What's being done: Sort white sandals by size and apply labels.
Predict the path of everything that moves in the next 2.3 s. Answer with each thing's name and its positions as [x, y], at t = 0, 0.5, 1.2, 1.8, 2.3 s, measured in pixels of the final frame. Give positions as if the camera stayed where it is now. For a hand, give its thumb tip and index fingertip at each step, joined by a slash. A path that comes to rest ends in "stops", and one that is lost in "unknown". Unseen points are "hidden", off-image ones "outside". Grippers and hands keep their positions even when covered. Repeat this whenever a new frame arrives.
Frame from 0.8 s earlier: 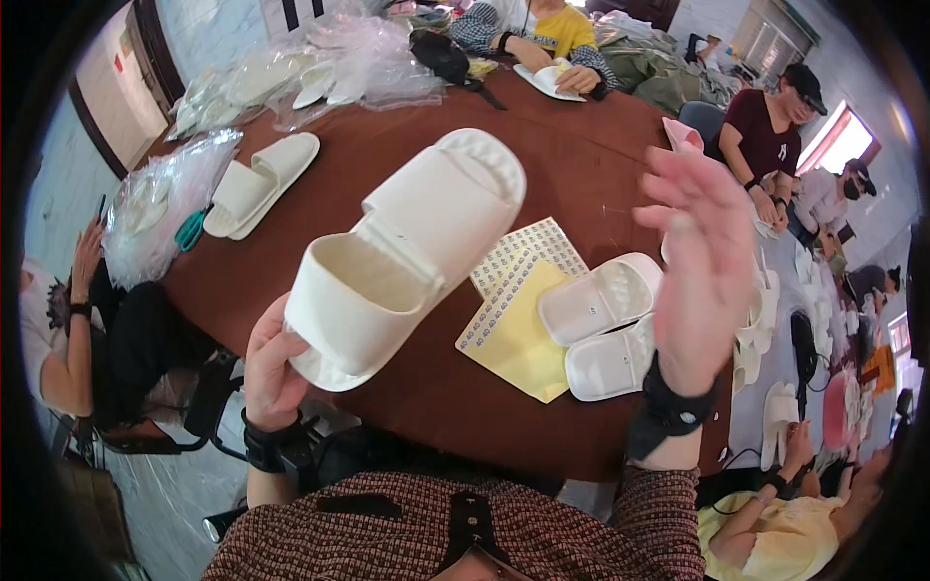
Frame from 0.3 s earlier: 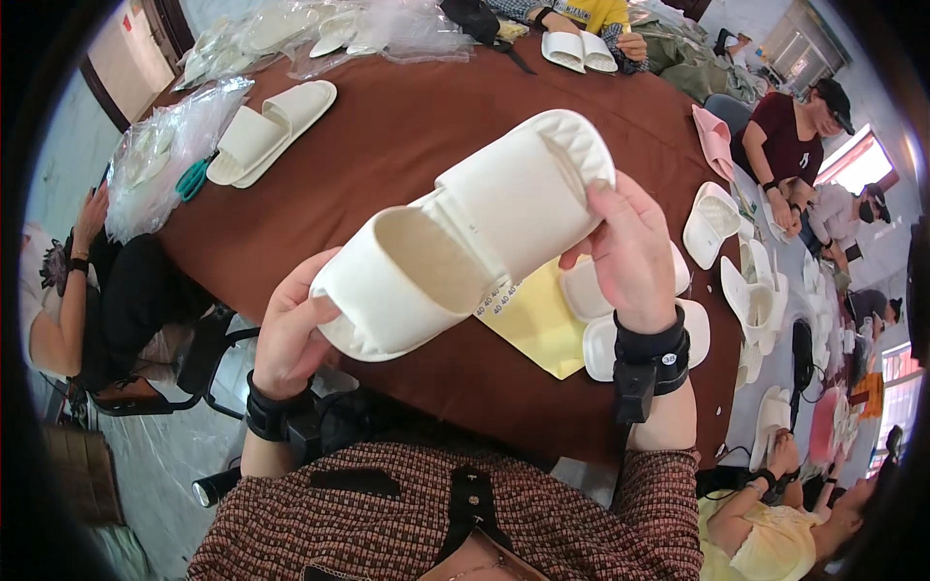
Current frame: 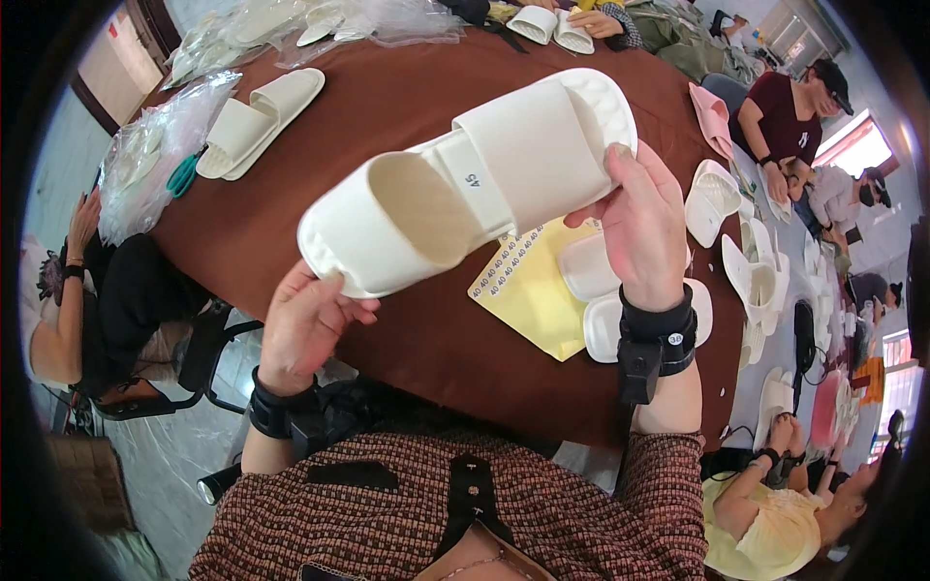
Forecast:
white sandal, size 45: [410, 215] [356, 249] [412, 251] stops
white sandal, size 41: [526, 158] [558, 230] [503, 254] stops
left hand: [327, 272]/[349, 253] [237, 212]/[256, 197] [335, 210]/[341, 178] [410, 311]/[411, 294] [465, 352]/[488, 322]
right hand: [622, 145]/[587, 135] [629, 138]/[608, 124] [540, 197]/[531, 175] [527, 227]/[523, 212] [529, 245]/[519, 232]

